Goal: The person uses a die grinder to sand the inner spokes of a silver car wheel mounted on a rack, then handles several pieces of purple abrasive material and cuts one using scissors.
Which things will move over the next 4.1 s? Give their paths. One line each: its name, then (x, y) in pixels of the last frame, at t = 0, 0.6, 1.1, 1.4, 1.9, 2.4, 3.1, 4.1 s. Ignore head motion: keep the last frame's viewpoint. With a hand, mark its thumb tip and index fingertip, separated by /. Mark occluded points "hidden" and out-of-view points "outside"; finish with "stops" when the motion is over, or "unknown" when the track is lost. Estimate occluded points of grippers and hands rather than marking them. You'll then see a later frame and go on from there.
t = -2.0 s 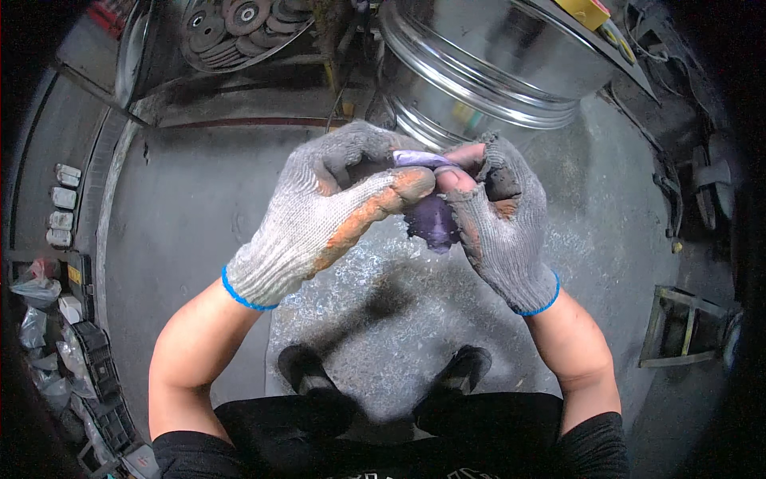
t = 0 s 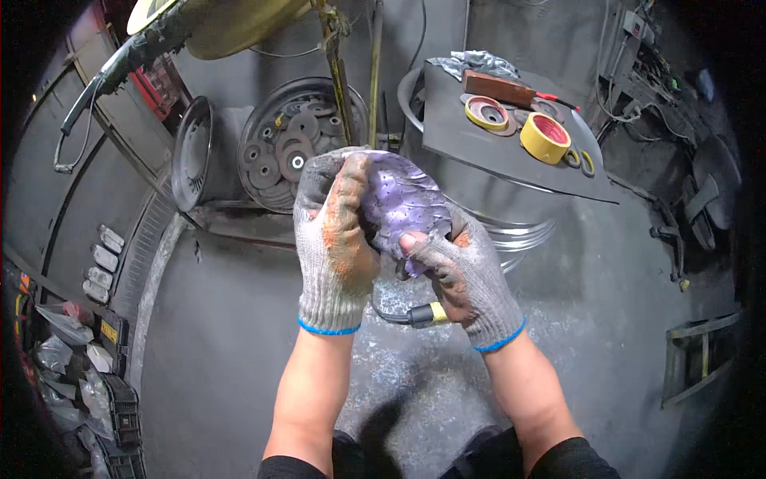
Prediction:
purple abrasive sheet: (403, 206) (394, 203) (381, 204) (380, 203) (402, 215) (411, 220) (390, 208) (395, 183)
left hand: (356, 171)/(360, 160) (325, 177)/(345, 162) (311, 171)/(342, 158) (317, 170)/(341, 158) (350, 187)/(353, 170) (429, 202)/(419, 169) (350, 176)/(343, 152) (381, 191)/(373, 166)
right hand: (403, 234)/(398, 214) (407, 232)/(415, 229) (404, 243)/(428, 238) (404, 239)/(424, 243) (431, 208)/(437, 236) (446, 214)/(447, 242) (402, 245)/(394, 235) (439, 212)/(417, 216)

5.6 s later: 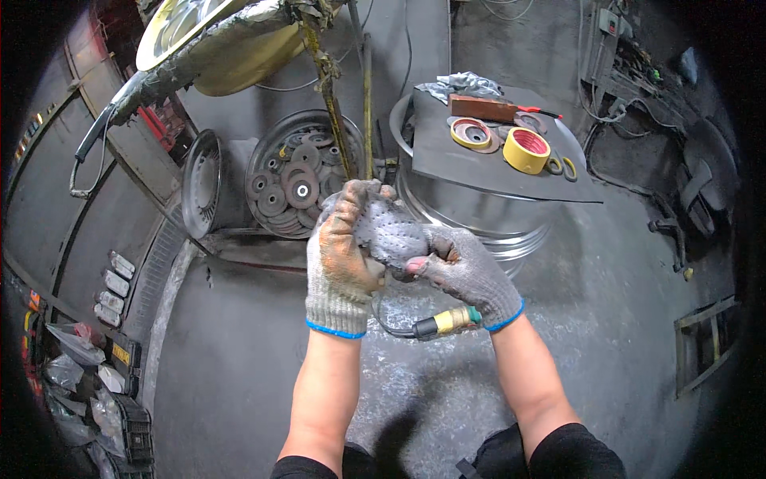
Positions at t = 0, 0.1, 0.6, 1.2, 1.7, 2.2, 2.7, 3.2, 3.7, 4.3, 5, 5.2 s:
purple abrasive sheet: (388, 234) (386, 234) (425, 206) (412, 228) (394, 223) (414, 266) (401, 195) (386, 218) (384, 220) (389, 226) (380, 232) (393, 223)
left hand: (370, 203)/(377, 193) (358, 199)/(370, 190) (445, 254)/(455, 231) (391, 193)/(407, 189) (365, 197)/(376, 186) (414, 250)/(405, 249) (379, 203)/(380, 198) (379, 214)/(385, 196) (372, 201)/(386, 200) (370, 200)/(381, 191) (368, 206)/(376, 197) (384, 196)/(392, 194)
right hand: (411, 266)/(403, 247) (406, 265)/(398, 242) (464, 190)/(431, 210) (420, 236)/(418, 241) (413, 232)/(424, 247) (437, 244)/(439, 231) (413, 230)/(422, 240) (404, 257)/(409, 268) (407, 247)/(416, 254) (404, 256)/(409, 265) (397, 245)/(403, 253) (415, 241)/(428, 238)

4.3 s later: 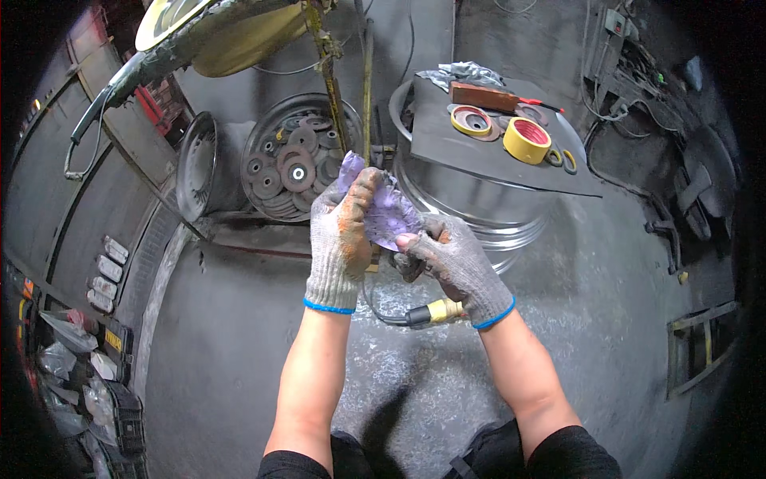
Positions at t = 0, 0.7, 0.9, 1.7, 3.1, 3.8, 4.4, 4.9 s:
purple abrasive sheet: (383, 208) (374, 214) (387, 205) (376, 202) (376, 266) (394, 281) (401, 274) (402, 275)
gray and yellow scissors: (558, 153) (558, 153) (558, 153) (568, 126) (436, 248) (435, 265) (446, 261) (441, 263)
left hand: (364, 181)/(376, 173) (362, 186)/(370, 178) (379, 178)/(387, 176) (350, 171)/(344, 152) (353, 243)/(347, 229) (380, 258)/(375, 245) (389, 247)/(392, 242) (392, 255)/(389, 245)
right hand: (398, 240)/(403, 249) (391, 228)/(396, 236) (409, 224)/(422, 222) (563, 142)/(565, 141) (411, 299)/(420, 259) (402, 308)/(419, 282) (414, 302)/(430, 284) (410, 302)/(423, 284)

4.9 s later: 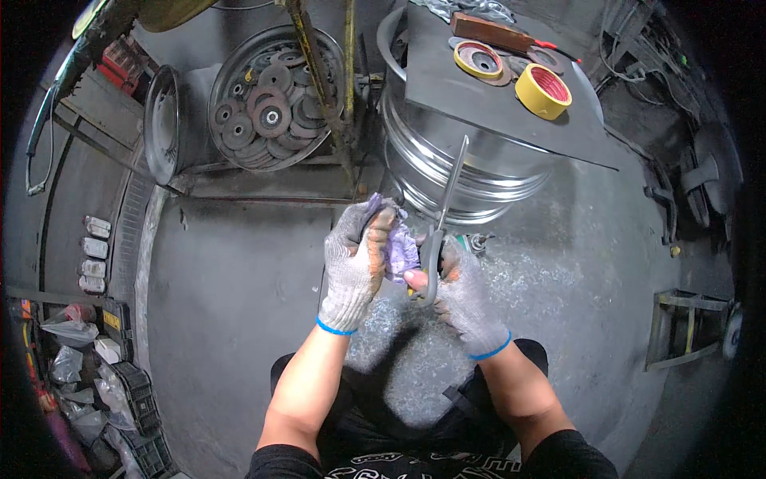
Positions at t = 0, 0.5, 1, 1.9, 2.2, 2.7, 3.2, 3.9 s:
purple abrasive sheet: (396, 241) (390, 234) (336, 215) (343, 215) (349, 214) (407, 230) (409, 225) (426, 235)
gray and yellow scissors: (439, 225) (441, 221) (404, 273) (394, 283) (418, 261) (465, 226) (466, 226) (485, 206)
left hand: (384, 221)/(381, 205) (382, 206)/(389, 204) (309, 180)/(303, 167) (318, 180)/(320, 183) (323, 178)/(317, 168) (393, 202)/(395, 203) (392, 212)/(390, 202) (425, 234)/(421, 223)
right hand: (405, 274)/(419, 248) (409, 272)/(422, 248) (396, 341)/(407, 287) (396, 345)/(400, 304) (403, 319)/(407, 284) (418, 272)/(430, 244) (414, 272)/(428, 247) (439, 249)/(458, 220)

